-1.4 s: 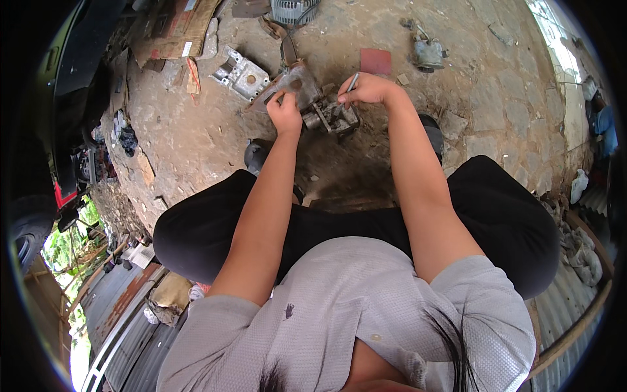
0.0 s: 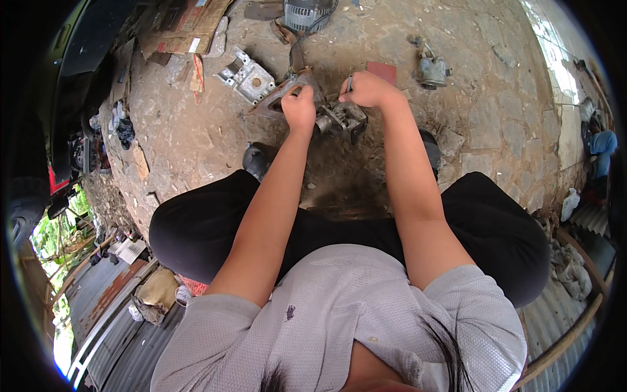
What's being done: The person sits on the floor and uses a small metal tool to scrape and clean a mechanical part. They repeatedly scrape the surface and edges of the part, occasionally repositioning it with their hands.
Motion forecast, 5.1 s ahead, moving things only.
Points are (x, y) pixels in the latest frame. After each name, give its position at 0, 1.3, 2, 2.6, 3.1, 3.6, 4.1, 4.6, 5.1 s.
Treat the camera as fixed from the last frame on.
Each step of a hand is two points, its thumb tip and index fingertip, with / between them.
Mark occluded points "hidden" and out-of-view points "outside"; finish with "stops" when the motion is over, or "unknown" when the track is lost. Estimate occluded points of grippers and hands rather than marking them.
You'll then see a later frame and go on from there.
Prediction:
left hand: (307, 86)/(309, 94) (300, 93)/(303, 96) (301, 93)/(301, 101) (293, 94)/(296, 100) (290, 96)/(294, 104) (292, 94)/(295, 102) (290, 93)/(294, 102) (295, 92)/(298, 99) (297, 88)/(300, 97)
right hand: (345, 103)/(345, 98) (348, 112)/(348, 110) (346, 114)/(344, 112) (337, 107)/(337, 105) (342, 111)/(340, 108) (340, 112)/(338, 109) (344, 109)/(341, 105) (342, 111)/(339, 108) (343, 107)/(340, 102)

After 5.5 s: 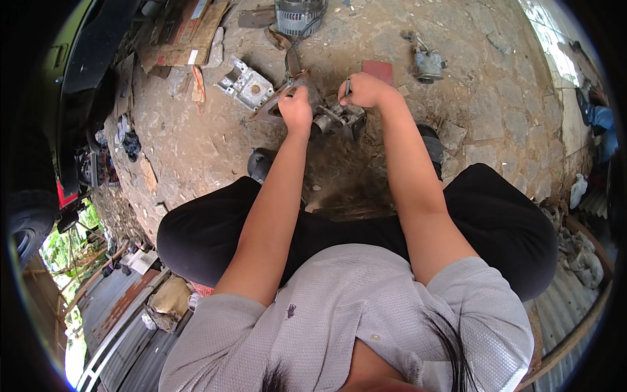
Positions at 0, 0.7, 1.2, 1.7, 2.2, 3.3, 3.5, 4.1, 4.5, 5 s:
thin metal scraper tool: (347, 90) (354, 85) (350, 88) (357, 66) (360, 88) (366, 87) (367, 90) (367, 97) (357, 84) (350, 91)
left hand: (300, 88)/(302, 97) (298, 88)/(301, 95) (300, 89)/(302, 97) (300, 89)/(302, 98) (315, 88)/(314, 98) (307, 89)/(307, 97) (303, 90)/(304, 96) (299, 103)/(299, 109) (312, 112)/(310, 116) (307, 106)/(307, 111)
right hand: (345, 102)/(343, 99) (346, 97)/(347, 93) (346, 102)/(344, 97) (345, 78)/(344, 73) (354, 103)/(355, 101) (359, 100)/(361, 99) (358, 94)/(361, 93) (356, 99)/(359, 99) (351, 86)/(353, 84) (341, 100)/(343, 99)

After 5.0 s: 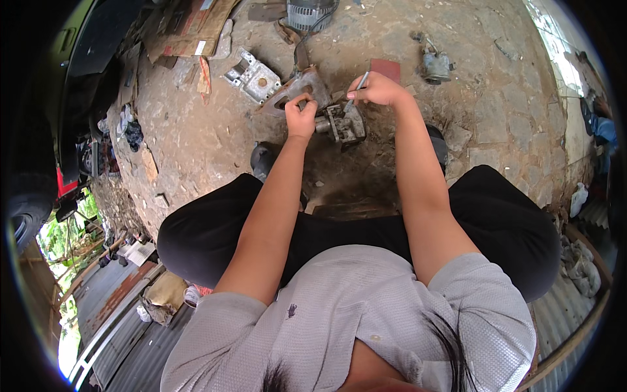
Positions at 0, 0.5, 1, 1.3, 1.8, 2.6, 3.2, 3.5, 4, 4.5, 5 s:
thin metal scraper tool: (359, 87) (353, 91) (354, 86) (348, 90) (349, 88) (356, 91) (353, 86) (360, 93) (358, 120) (357, 128) (357, 130)
left hand: (314, 100)/(314, 105) (310, 99)/(311, 104) (311, 97)/(312, 103) (310, 97)/(312, 103) (309, 97)/(310, 104) (309, 98)/(311, 103) (310, 95)/(312, 100) (299, 95)/(302, 101) (307, 101)/(309, 106) (311, 98)/(314, 101) (321, 95)/(322, 97)
right hand: (349, 95)/(350, 95) (346, 104)/(345, 102) (347, 103)/(345, 99) (345, 106)/(342, 102) (343, 105)/(341, 101) (346, 107)/(347, 105) (341, 94)/(344, 96) (346, 100)/(350, 101) (343, 121)/(345, 117) (346, 128)/(344, 123) (347, 130)/(345, 124)

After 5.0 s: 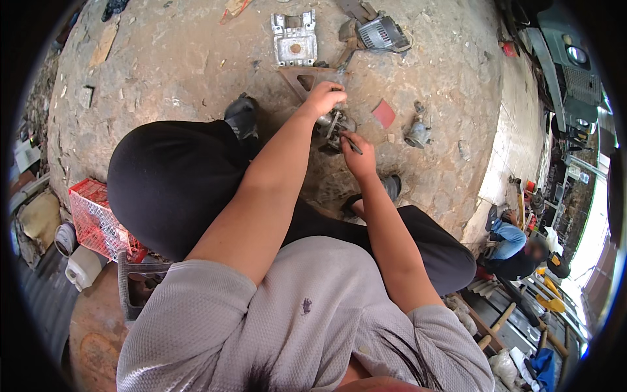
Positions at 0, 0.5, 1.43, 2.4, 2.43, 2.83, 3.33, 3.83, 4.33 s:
thin metal scraper tool: (352, 144) (336, 143) (342, 143) (343, 141) (341, 137) (359, 144) stops
metal mechanical part with rusty bracket: (332, 115) (318, 112) (322, 116) (329, 117) (330, 117) (339, 123) stops
left hand: (342, 98)/(339, 100) (331, 94)/(327, 97) (336, 92)/(333, 95) (345, 87)/(342, 83) (345, 87)/(342, 82) (354, 87)/(350, 87) stops
right hand: (344, 139)/(344, 133) (331, 142)/(330, 138) (334, 138)/(334, 132) (338, 137)/(339, 132) (338, 136)/(340, 130) (352, 138)/(353, 132) (351, 131)/(352, 128) stops

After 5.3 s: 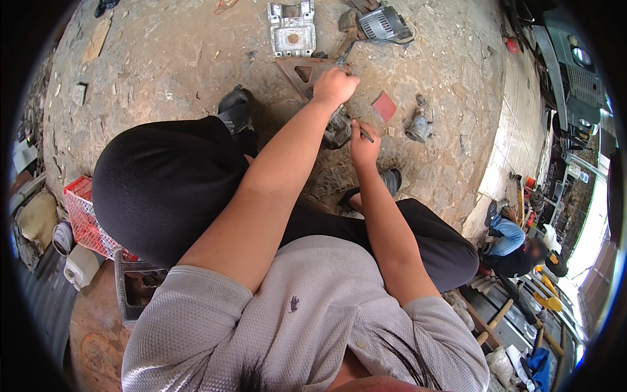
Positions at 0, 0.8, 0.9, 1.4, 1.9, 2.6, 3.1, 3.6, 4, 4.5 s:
right hand: (352, 122)/(354, 122) (350, 121)/(351, 119) (351, 123)/(353, 121) (361, 118)/(354, 120) (356, 118)/(354, 118) (356, 122)/(358, 122) (357, 118)/(358, 118) (350, 123)/(350, 124) (349, 123)/(349, 121) (344, 132)/(345, 131)

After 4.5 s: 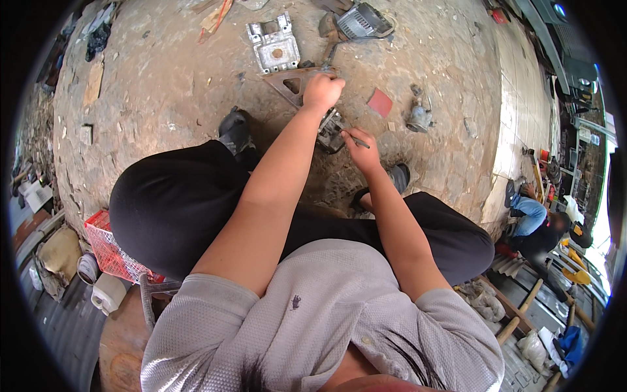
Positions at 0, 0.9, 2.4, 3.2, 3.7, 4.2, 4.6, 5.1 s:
thin metal scraper tool: (357, 140) (358, 139) (342, 146) (345, 142) (348, 136) (351, 136) (351, 138) (357, 140)
right hand: (342, 135)/(343, 134) (344, 138)/(343, 137) (332, 144)/(331, 139) (335, 143)/(334, 138) (338, 136)/(338, 133) (337, 136)/(337, 133) (337, 138)/(337, 135) (351, 140)/(350, 133)

